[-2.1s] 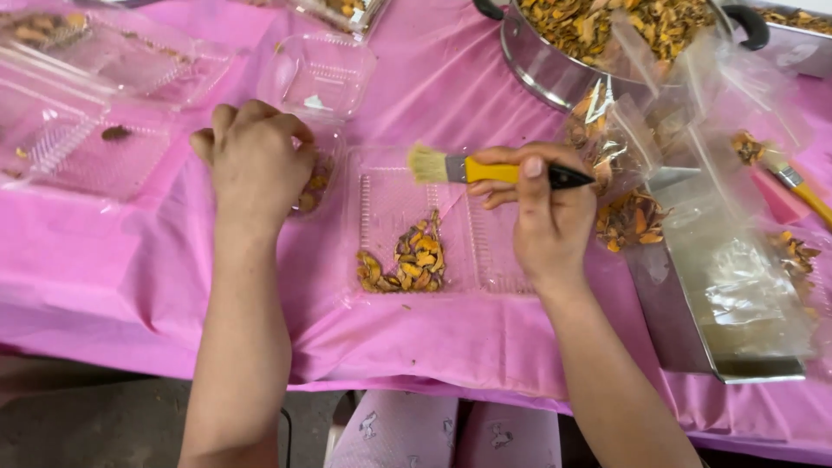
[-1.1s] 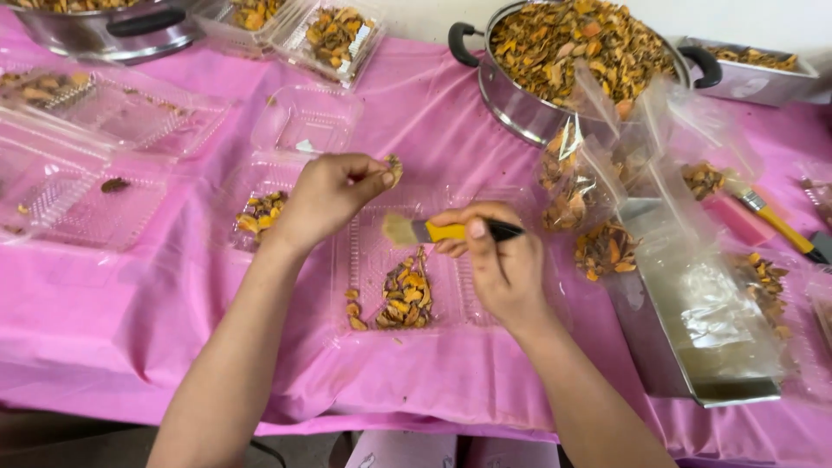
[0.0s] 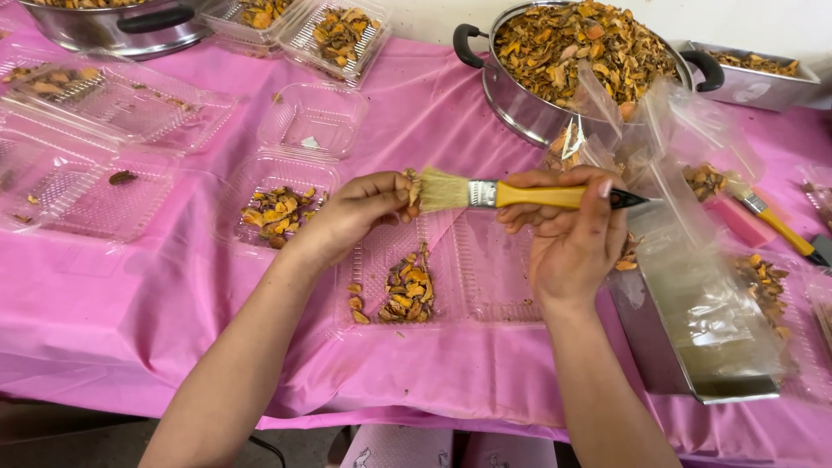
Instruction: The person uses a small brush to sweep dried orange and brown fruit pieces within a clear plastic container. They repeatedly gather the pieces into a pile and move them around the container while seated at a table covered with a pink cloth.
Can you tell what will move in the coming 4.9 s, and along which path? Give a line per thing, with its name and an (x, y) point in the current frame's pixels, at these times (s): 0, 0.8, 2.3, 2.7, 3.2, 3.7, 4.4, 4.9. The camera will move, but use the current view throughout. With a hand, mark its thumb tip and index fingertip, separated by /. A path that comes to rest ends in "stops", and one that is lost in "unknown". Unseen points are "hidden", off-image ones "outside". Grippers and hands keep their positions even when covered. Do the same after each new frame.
yellow-handled brush: (525, 196) (499, 203) (493, 210) (491, 215) (483, 222) (512, 207) (444, 223) (472, 218)
dried orange-brown slice: hidden hidden (409, 261) (406, 227) (397, 251) (413, 203) (385, 178) (316, 147)
left hand: (409, 191)/(420, 200) (398, 194)/(412, 175) (401, 261)/(387, 259) (398, 239)/(402, 224) (395, 231)/(395, 227) (410, 215)/(416, 194) (395, 184)/(406, 164) (305, 147)/(315, 133)
right hand: (614, 183)/(573, 178) (541, 206)/(521, 195) (527, 199)/(509, 198) (522, 205)/(504, 204) (509, 210)/(496, 211) (565, 232)/(537, 207) (466, 238)/(459, 227) (501, 219)/(482, 211)

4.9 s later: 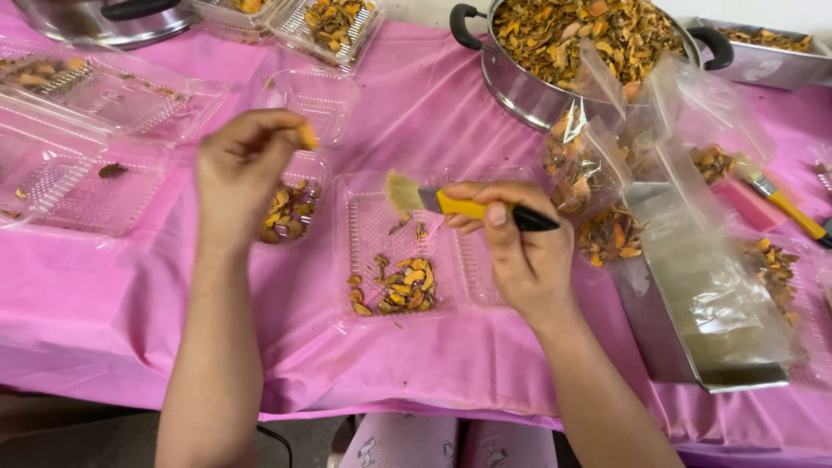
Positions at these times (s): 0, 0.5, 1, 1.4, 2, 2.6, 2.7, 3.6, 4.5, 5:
yellow-handled brush: (468, 205) (491, 194) (514, 180) (465, 206) (510, 181) (487, 194) (463, 219) (491, 206) (480, 206) (487, 212)
dried orange-brown slice: (398, 226) (396, 196) (393, 165) (375, 163) hidden hidden hidden hidden hidden hidden
dried orange-brown slice: hidden hidden hidden hidden hidden hidden (399, 184) (269, 181) hidden hidden
left hand: (295, 135)/(305, 120) (392, 230)/(387, 232) (392, 163)/(404, 162) (383, 162)/(390, 178) (405, 210)/(381, 203) (394, 195)/(401, 199) (396, 193)/(396, 191) (247, 190)/(269, 185) (390, 185)/(385, 168) (376, 170)/(361, 131)
right hand: (498, 206)/(478, 198) (527, 190)/(509, 182) (582, 193)/(548, 176) (499, 205)/(478, 192) (555, 173)/(532, 166) (518, 200)/(495, 187) (482, 208)/(472, 213) (524, 196)/(501, 190) (526, 216)/(504, 201) (526, 221)/(498, 204)

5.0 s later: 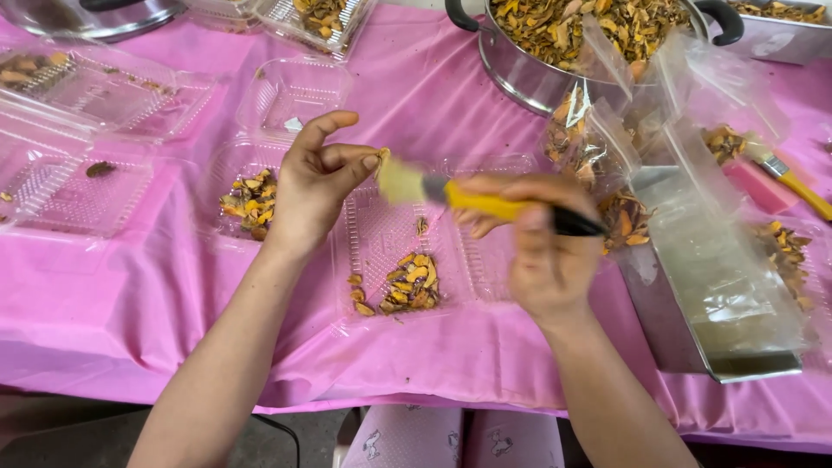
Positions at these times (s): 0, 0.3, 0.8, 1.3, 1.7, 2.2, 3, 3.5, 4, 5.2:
yellow-handled brush: (487, 203) (447, 225) (515, 189) (524, 186) (496, 187) (503, 195) (516, 177) (512, 190) (480, 219) (519, 190)
dried orange-brown slice: (382, 156) (318, 128) hidden hidden hidden hidden hidden hidden hidden hidden
dried orange-brown slice: hidden hidden hidden hidden hidden hidden hidden (404, 186) (397, 170) hidden
left hand: (372, 161)/(355, 120) (313, 134)/(290, 94) (365, 210)/(377, 203) (389, 202)/(380, 225) (383, 165)/(384, 127) (362, 153)/(360, 109) (384, 200)/(388, 187) (399, 195)/(400, 195) (396, 160)/(412, 157) (424, 222)/(416, 221)
right hand: (529, 211)/(499, 194) (464, 221)/(442, 212) (553, 171)/(519, 171) (567, 166)/(534, 166) (543, 184)/(512, 173) (564, 187)/(529, 178) (558, 159)/(530, 162) (562, 172)/(530, 173) (516, 188)/(471, 204) (562, 164)/(540, 173)

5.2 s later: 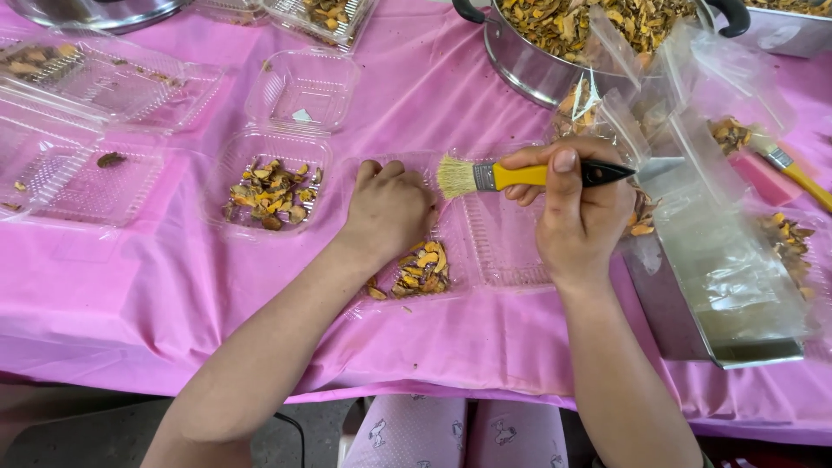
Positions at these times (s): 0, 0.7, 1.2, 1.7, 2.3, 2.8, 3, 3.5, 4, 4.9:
yellow-handled brush: (528, 175) (463, 199) (499, 175) (525, 162) (507, 160) (494, 187) (446, 200) (493, 175) (529, 157) (456, 207)
dried orange-brown slice: hidden hidden hidden (430, 164) (404, 136) (392, 134) (383, 127) hidden hidden hidden
dried orange-brown slice: hidden hidden hidden hidden (414, 196) (414, 196) (414, 196) (414, 196) (408, 192) (341, 125)
left hand: (430, 211)/(423, 211) (380, 139)/(386, 136) (378, 202)/(376, 200) (423, 168)/(425, 172) (396, 136)/(413, 137) (384, 136)/(387, 150) (372, 130)/(394, 132) (356, 158)/(356, 144) (396, 178)/(385, 194) (332, 127)/(332, 94)
right hand: (570, 150)/(548, 159) (472, 187)/(465, 185) (528, 165)/(511, 162) (571, 174)/(557, 157) (552, 182)/(536, 158) (557, 183)/(492, 176) (479, 197)/(454, 187) (545, 160)/(515, 160) (591, 146)/(560, 143) (477, 200)/(447, 195)

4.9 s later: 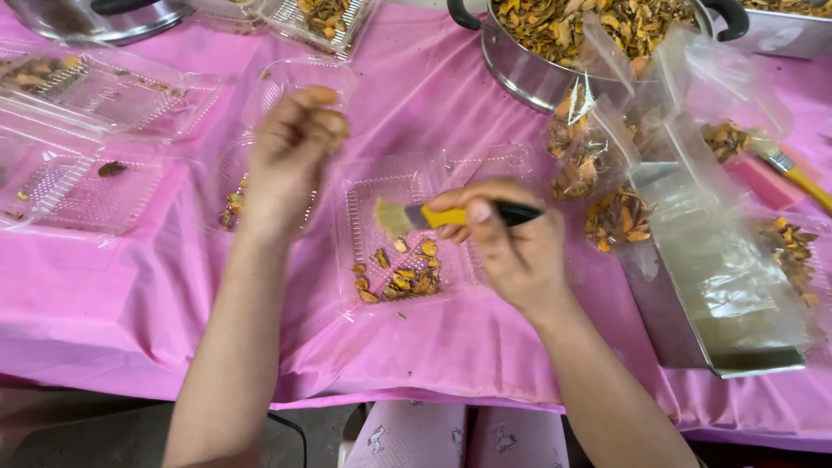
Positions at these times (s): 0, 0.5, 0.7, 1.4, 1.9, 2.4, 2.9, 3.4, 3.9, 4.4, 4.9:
yellow-handled brush: (452, 216) (507, 187) (511, 188) (488, 194) (505, 187) (511, 185) (504, 197) (516, 190) (514, 183) (527, 181) (526, 180)
pale dried slice: (400, 244) (401, 219) (401, 209) (402, 172) (284, 140) hidden hidden hidden hidden hidden hidden
dried orange-brown slice: (381, 259) (381, 259) (381, 259) (381, 259) (381, 259) (388, 217) (396, 175) (399, 162) hidden hidden hidden
dried orange-brown slice: (359, 268) (359, 268) (359, 268) (359, 268) (359, 268) (359, 268) (359, 268) (359, 268) (359, 268) (368, 234) (378, 198)
left hand: (332, 133)/(332, 102) (395, 245)/(381, 251) (392, 244)/(386, 247) (399, 168)/(393, 139) (266, 120)/(272, 122) (372, 256)/(368, 251) (389, 185)/(387, 188) (397, 189)/(412, 182) (274, 147)/(257, 171) (356, 269)/(347, 259) (336, 264)/(343, 254)
right hand: (473, 209)/(444, 203) (547, 173)/(521, 172) (552, 171)/(524, 172) (512, 192)/(484, 179) (553, 168)/(523, 167) (557, 163)/(537, 163) (544, 183)/(503, 184) (582, 165)/(546, 171) (572, 153)/(542, 166) (582, 151)/(554, 163) (579, 145)/(551, 164)

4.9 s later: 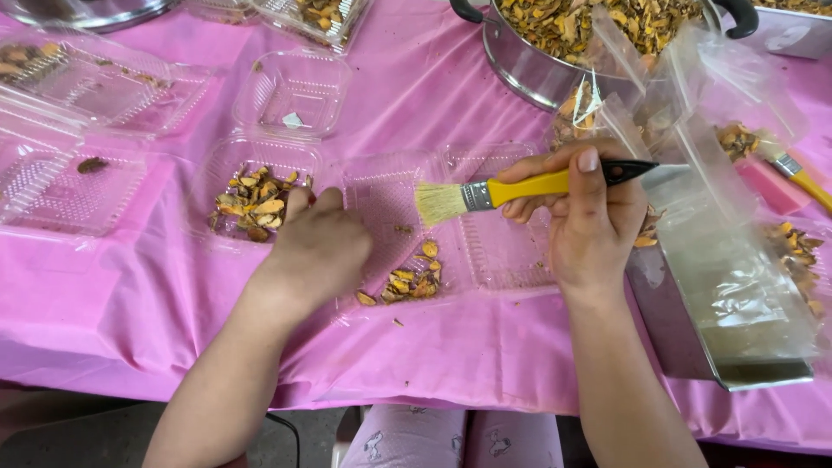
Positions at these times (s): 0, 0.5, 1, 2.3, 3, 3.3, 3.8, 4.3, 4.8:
yellow-handled brush: (528, 187) (523, 186) (475, 218) (534, 188) (496, 209) (465, 213) (518, 189) (475, 213) (505, 212)
dried orange-brown slice: (374, 203) (385, 162) (382, 157) hidden hidden hidden hidden hidden hidden
dried orange-brown slice: (354, 291) (354, 291) (354, 291) hidden (369, 162) (283, 125) hidden hidden hidden
dried orange-brown slice: (403, 229) (403, 229) (403, 229) (403, 229) (403, 229) (403, 229) (400, 197) (397, 159) (389, 149)
left hand: (328, 270)/(336, 259) (380, 153)/(386, 164) (384, 160)/(397, 160) (354, 257)/(356, 255) (375, 162)/(387, 155) (289, 127)/(295, 120) (402, 239)/(396, 241) (393, 159)/(401, 165) (385, 153)/(393, 158)
right hand: (585, 151)/(554, 170) (585, 178)/(552, 178) (514, 224)/(488, 212) (606, 158)/(566, 166) (548, 209)/(518, 201) (495, 207)/(461, 200) (563, 174)/(532, 169) (499, 219)/(478, 203) (564, 215)/(533, 200)

